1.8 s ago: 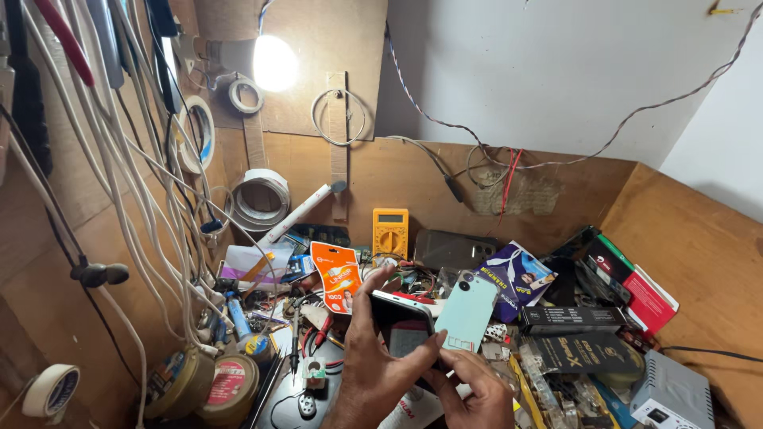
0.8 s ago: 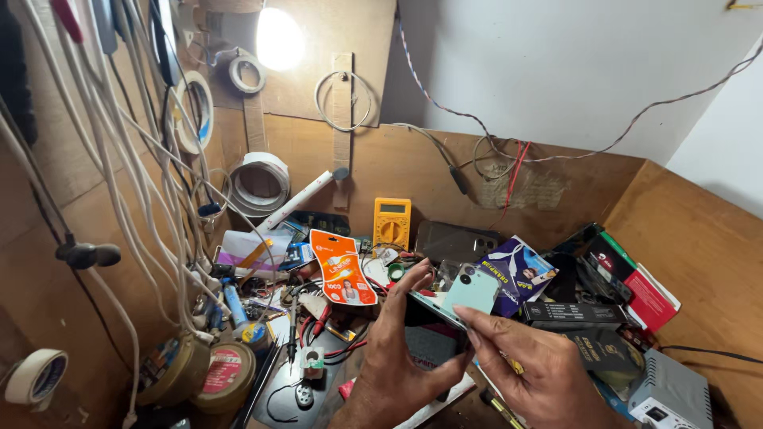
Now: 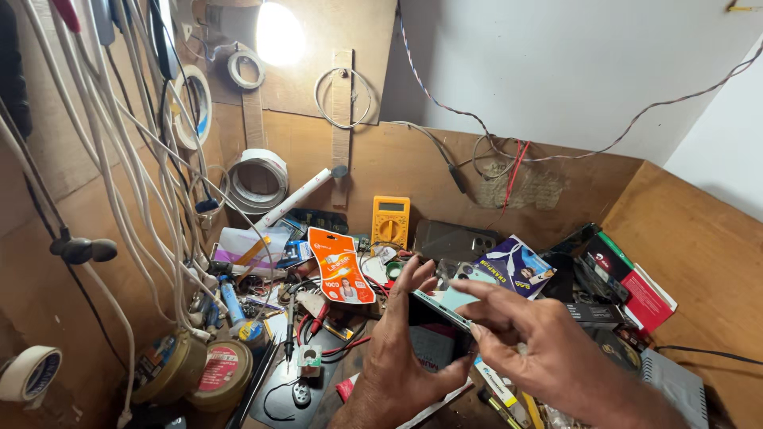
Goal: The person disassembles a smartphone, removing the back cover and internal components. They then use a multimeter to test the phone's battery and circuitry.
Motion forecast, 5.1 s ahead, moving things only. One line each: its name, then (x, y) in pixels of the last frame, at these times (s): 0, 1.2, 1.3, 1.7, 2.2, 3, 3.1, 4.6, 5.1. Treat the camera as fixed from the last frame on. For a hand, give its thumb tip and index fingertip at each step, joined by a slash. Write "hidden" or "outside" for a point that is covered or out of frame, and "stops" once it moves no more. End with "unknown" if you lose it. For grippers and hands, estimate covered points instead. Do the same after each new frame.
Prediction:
smartphone with its back cover off: (438, 335) (439, 332) (438, 331) (438, 330) (444, 332) (448, 315) (434, 331) (416, 339) (413, 344)
left hand: (466, 359)/(411, 255) (468, 354)/(390, 248) (466, 356)/(389, 249) (466, 355)/(381, 250) (473, 358)/(386, 250) (379, 293)/(403, 307) (368, 294)/(395, 304) (377, 266)/(386, 286) (377, 271)/(385, 292)
right hand: (481, 339)/(457, 283) (443, 310)/(409, 282) (437, 305)/(405, 282) (430, 302)/(408, 288) (433, 295)/(409, 287) (496, 284)/(483, 269) (488, 311)/(479, 280) (464, 385)/(461, 362) (459, 384)/(456, 367)

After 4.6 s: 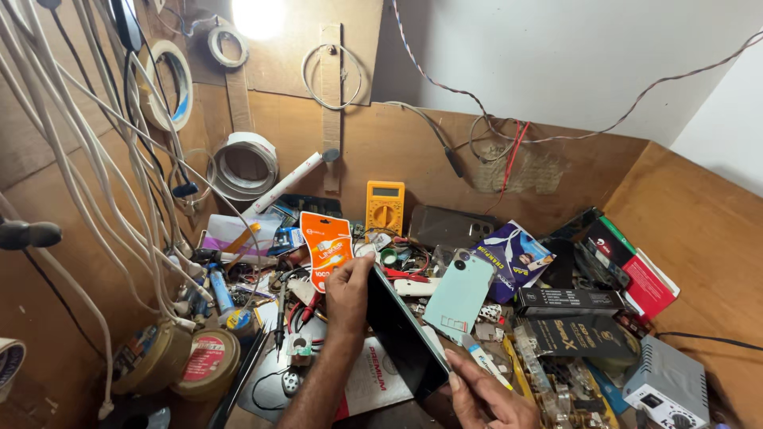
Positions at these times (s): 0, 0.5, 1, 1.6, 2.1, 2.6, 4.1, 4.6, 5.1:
smartphone with its back cover off: (408, 330) (405, 335) (400, 332) (394, 333) (394, 334) (377, 345) (392, 342) (391, 348) (392, 354)
left hand: (367, 255)/(376, 276) (368, 260)/(376, 282) (363, 262)/(370, 283) (358, 262)/(367, 283) (359, 259)/(367, 280) (336, 260)/(348, 287) (341, 295)/(403, 291) (348, 299)/(408, 295) (353, 301)/(409, 303)
right hand: (456, 377)/(454, 353) (452, 375)/(449, 357) (439, 369)/(432, 346) (431, 364)/(421, 346) (429, 350)/(428, 343) (408, 370)/(418, 344) (390, 406)/(424, 348) outside/(411, 389) outside/(415, 398)

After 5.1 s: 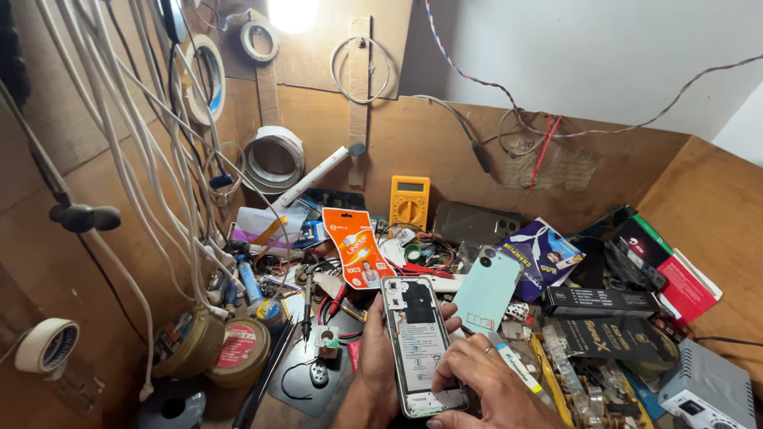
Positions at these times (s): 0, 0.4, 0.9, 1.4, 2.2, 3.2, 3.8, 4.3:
smartphone with its back cover off: (422, 346) (423, 348) (425, 348) (426, 347) (431, 345) (449, 337) stops
left hand: (382, 293)/(438, 295) (383, 295)/(436, 301) (382, 296)/(437, 301) (383, 296)/(435, 298) (389, 293)/(432, 294) (450, 351)/(421, 283) (462, 365)/(414, 281) (461, 364)/(414, 285)
right hand: (432, 427)/(445, 390) (433, 428)/(448, 390) (432, 417)/(452, 393) (438, 409)/(454, 395) (452, 407)/(462, 389) (486, 404)/(481, 374) (450, 314)/(450, 300) (454, 325)/(457, 300)

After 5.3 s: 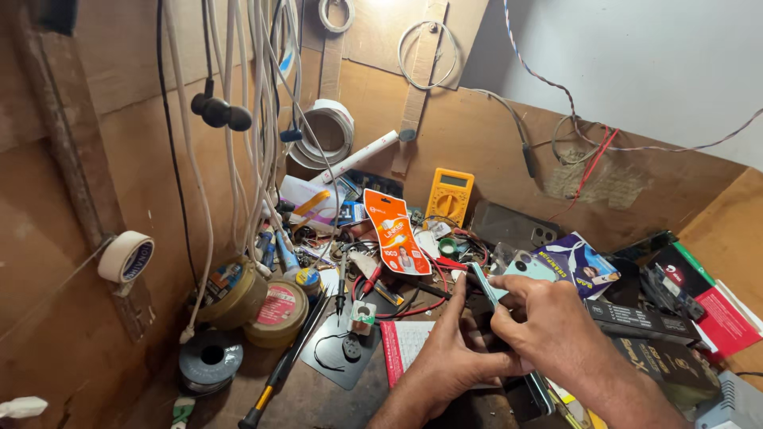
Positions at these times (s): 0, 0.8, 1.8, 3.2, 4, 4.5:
smartphone with its back cover off: (508, 341) (511, 342) (511, 351) (490, 341) stops
left hand: (523, 365)/(460, 282) (529, 365)/(460, 283) (533, 369)/(489, 282) (445, 292)/(496, 301) (445, 293)/(499, 304) (448, 294)/(501, 306)
right hand: (494, 314)/(494, 282) (485, 290)/(476, 256) (474, 274)/(477, 264) (472, 402)/(522, 361) (461, 404)/(511, 348) (464, 402)/(527, 365)

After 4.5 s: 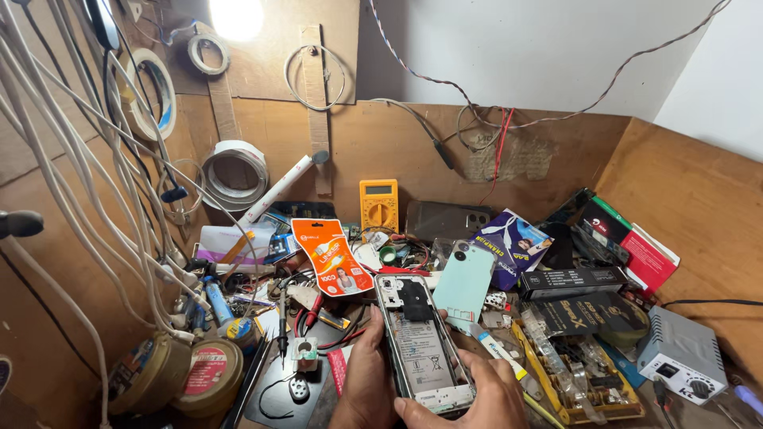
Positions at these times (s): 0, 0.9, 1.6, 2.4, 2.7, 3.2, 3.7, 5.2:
smartphone with its back cover off: (422, 343) (411, 343) (406, 341) (407, 345) (407, 344) (408, 346) (410, 346) (421, 341)
left hand: (375, 306)/(426, 304) (366, 303)/(422, 301) (362, 306)/(417, 304) (365, 309)/(421, 309) (367, 308)/(422, 311) (365, 309)/(422, 314) (365, 311)/(418, 310) (436, 306)/(383, 276)
right hand: (408, 406)/(467, 351) (469, 379)/(466, 369) (463, 371)/(447, 385) (463, 370)/(441, 383) (463, 368)/(444, 378) (465, 373)/(442, 377) (465, 371)/(439, 375) (453, 381)/(450, 375)

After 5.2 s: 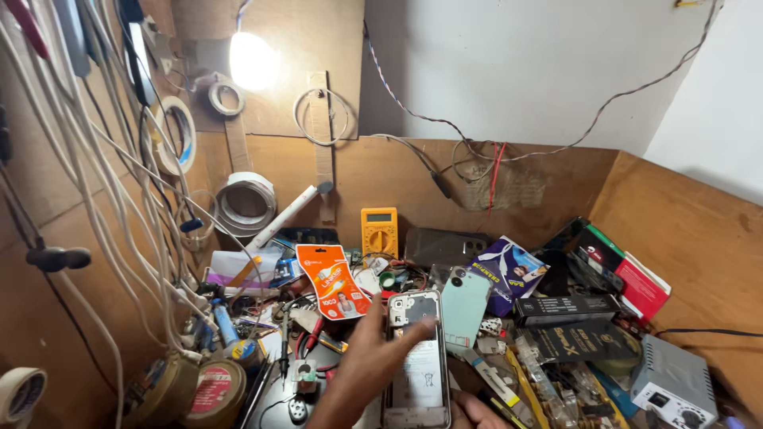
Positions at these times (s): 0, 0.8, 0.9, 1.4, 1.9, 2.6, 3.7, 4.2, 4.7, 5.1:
smartphone with its back cover off: (417, 360) (405, 361) (405, 362) (401, 360) (398, 348) (400, 342) stops
flat pry tool with blue, white and yellow handle: (494, 379) (494, 379) (494, 379) (494, 379) (494, 379) (474, 368) (442, 324) (431, 320) stops
left hand: (427, 325)/(380, 296) (427, 354)/(387, 300) (430, 353)/(391, 297) (435, 349)/(399, 302) (420, 345)/(392, 301) (412, 352)/(395, 300) (410, 348)/(398, 298) (409, 346)/(399, 300) (415, 345)/(400, 300) (416, 343)/(404, 300)
right hand: (451, 401)/(448, 395) (428, 405)/(421, 392) (425, 406)/(419, 393) (417, 404)/(412, 391) (402, 382)/(400, 370) (483, 376)/(489, 370) (433, 312)/(429, 299) (422, 303)/(422, 299) stops

